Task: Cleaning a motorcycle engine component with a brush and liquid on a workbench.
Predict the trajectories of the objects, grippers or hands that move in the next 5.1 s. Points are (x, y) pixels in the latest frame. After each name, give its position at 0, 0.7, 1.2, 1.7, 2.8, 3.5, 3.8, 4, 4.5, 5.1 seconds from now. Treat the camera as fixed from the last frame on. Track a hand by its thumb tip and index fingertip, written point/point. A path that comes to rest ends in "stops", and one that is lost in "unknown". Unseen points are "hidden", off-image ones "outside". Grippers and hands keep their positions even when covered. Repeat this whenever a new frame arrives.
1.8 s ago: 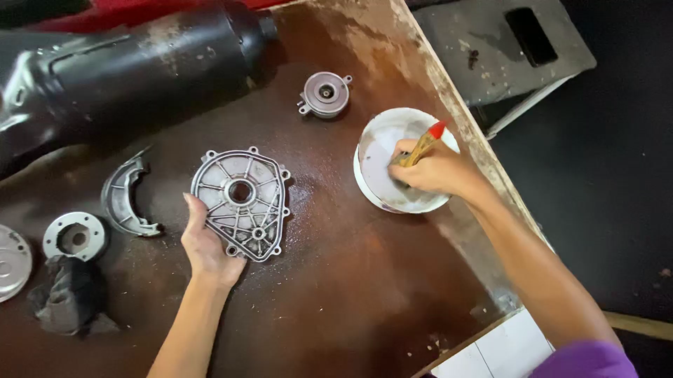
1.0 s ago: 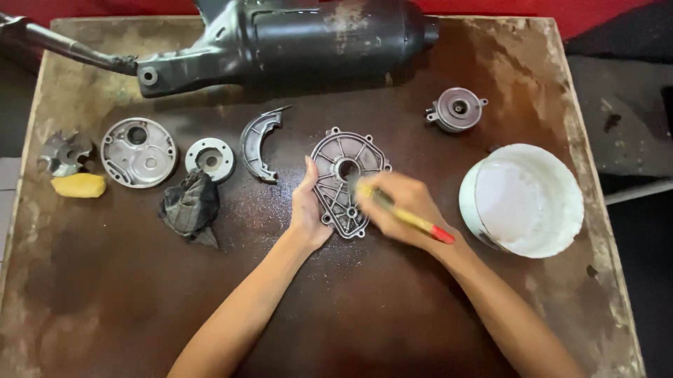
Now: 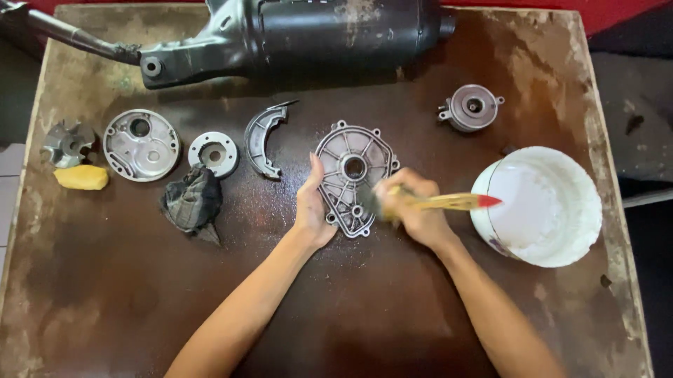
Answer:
yellow paintbrush with red tip: (431, 202) (441, 190) (444, 191) (443, 189) (429, 202) (440, 188) (435, 193) (445, 185) (437, 189) (434, 197)
right hand: (390, 182)/(387, 184) (396, 176)/(393, 180) (398, 175)/(398, 176) (399, 175)/(397, 176) (389, 182)/(391, 185) (396, 172)/(396, 172) (397, 171)/(396, 171) (395, 171)/(394, 172) (390, 178)/(390, 178) (395, 177)/(394, 173)

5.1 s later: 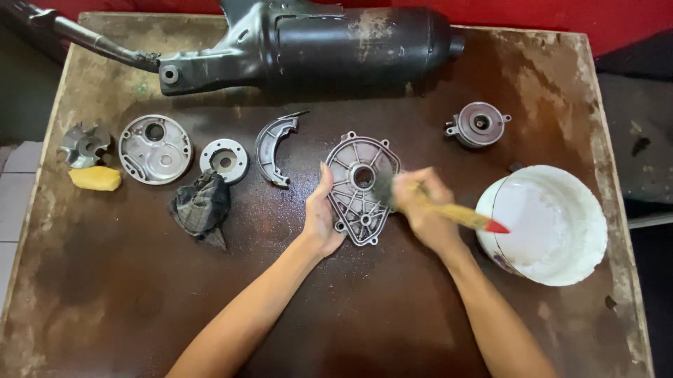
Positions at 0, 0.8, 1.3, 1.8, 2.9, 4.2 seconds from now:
right hand: (401, 187)/(400, 183) (398, 191)/(396, 191) (397, 190)/(393, 188) (398, 189)/(394, 189) (397, 195)/(393, 195) (395, 198)/(392, 198)

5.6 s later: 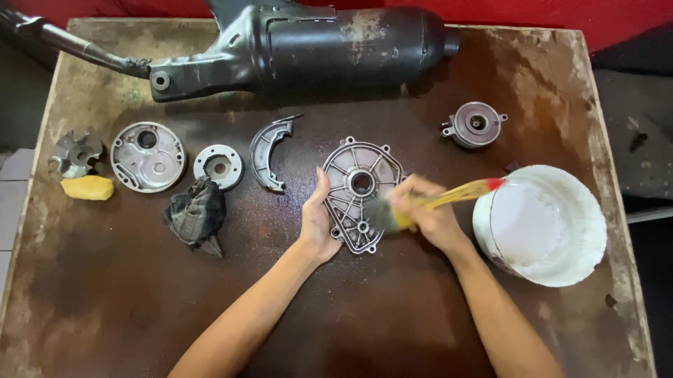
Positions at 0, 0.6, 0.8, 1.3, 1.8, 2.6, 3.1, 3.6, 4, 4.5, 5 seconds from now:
yellow paintbrush with red tip: (433, 203) (449, 197) (434, 204) (430, 206) (428, 210) (431, 214) (435, 216) (435, 206) (438, 201) (427, 206) (423, 213)

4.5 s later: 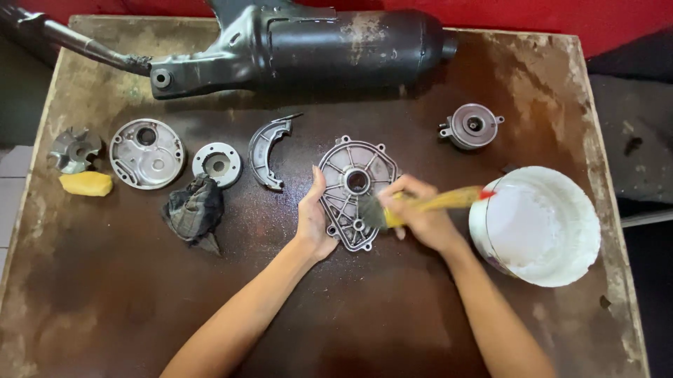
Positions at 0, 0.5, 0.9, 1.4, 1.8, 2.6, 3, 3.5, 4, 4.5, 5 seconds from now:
ribbed silver engine cover: (356, 192) (357, 192) (360, 189) (358, 189) (364, 191) (361, 183) (363, 191) (365, 194) (361, 191) (368, 193) (374, 197)
yellow paintbrush with red tip: (426, 205) (422, 212) (441, 191) (434, 202) (407, 219) (433, 206) (433, 239) (578, 245) (568, 222) (415, 211) (422, 174)
left hand: (315, 167)/(356, 168) (313, 166)/(357, 168) (316, 166)/(356, 167) (316, 166)/(358, 166) (323, 170)/(363, 174) (317, 162)/(359, 163) (318, 167)/(359, 164) (325, 166)/(363, 162) (319, 165)/(354, 163) (325, 167)/(368, 181) (335, 167)/(376, 186)
right hand: (393, 193)/(393, 192) (386, 198)/(387, 196) (391, 185)/(391, 185) (387, 190)/(387, 185) (366, 191)/(366, 184) (384, 195)/(380, 187) (388, 211)/(388, 205) (525, 201)/(519, 198) (516, 215)/(512, 219) (383, 180)/(384, 168) (380, 151)/(379, 145)

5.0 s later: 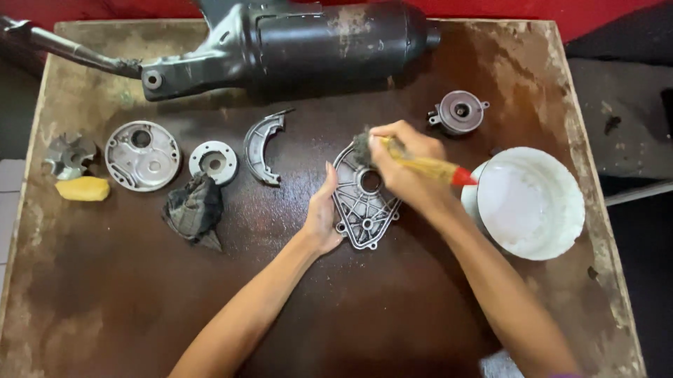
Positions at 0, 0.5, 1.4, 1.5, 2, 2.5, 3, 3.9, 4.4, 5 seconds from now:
ribbed silver engine cover: (368, 191) (362, 186) (353, 185) stops
yellow paintbrush with red tip: (414, 165) (424, 188) (423, 213) (437, 195) (437, 186) (435, 194) (426, 202) (436, 189) (434, 191) (432, 196)
left hand: (329, 164)/(370, 180) (319, 163)/(360, 165) (306, 162)/(348, 159) stops
right hand: (374, 145)/(371, 139) (365, 185)/(362, 183) (380, 199)/(377, 200) (393, 186)/(387, 186) (388, 184)/(382, 185) (382, 201)/(380, 205) (379, 201)/(383, 203) (398, 173)/(395, 173) (384, 188)/(382, 187) (401, 171)/(398, 172)

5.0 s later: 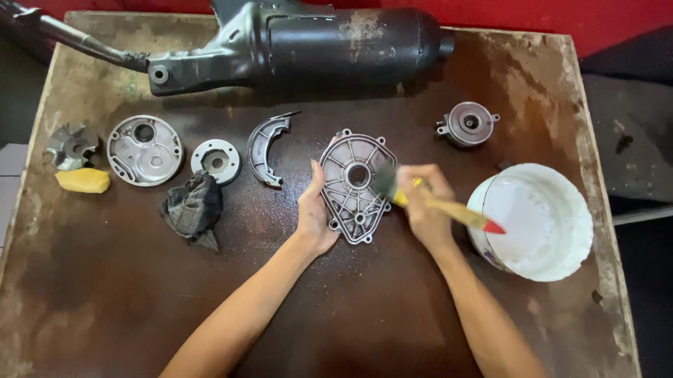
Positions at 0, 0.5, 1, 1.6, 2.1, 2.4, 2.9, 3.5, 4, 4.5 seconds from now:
right hand: (408, 177)/(405, 177) (402, 174)/(402, 173) (401, 181)/(406, 182) (413, 171)/(416, 173) (400, 177)/(401, 175) (404, 174)/(406, 170) (399, 175)/(399, 172) (401, 177)/(404, 170) (398, 178)/(399, 171) (384, 189)/(382, 187)

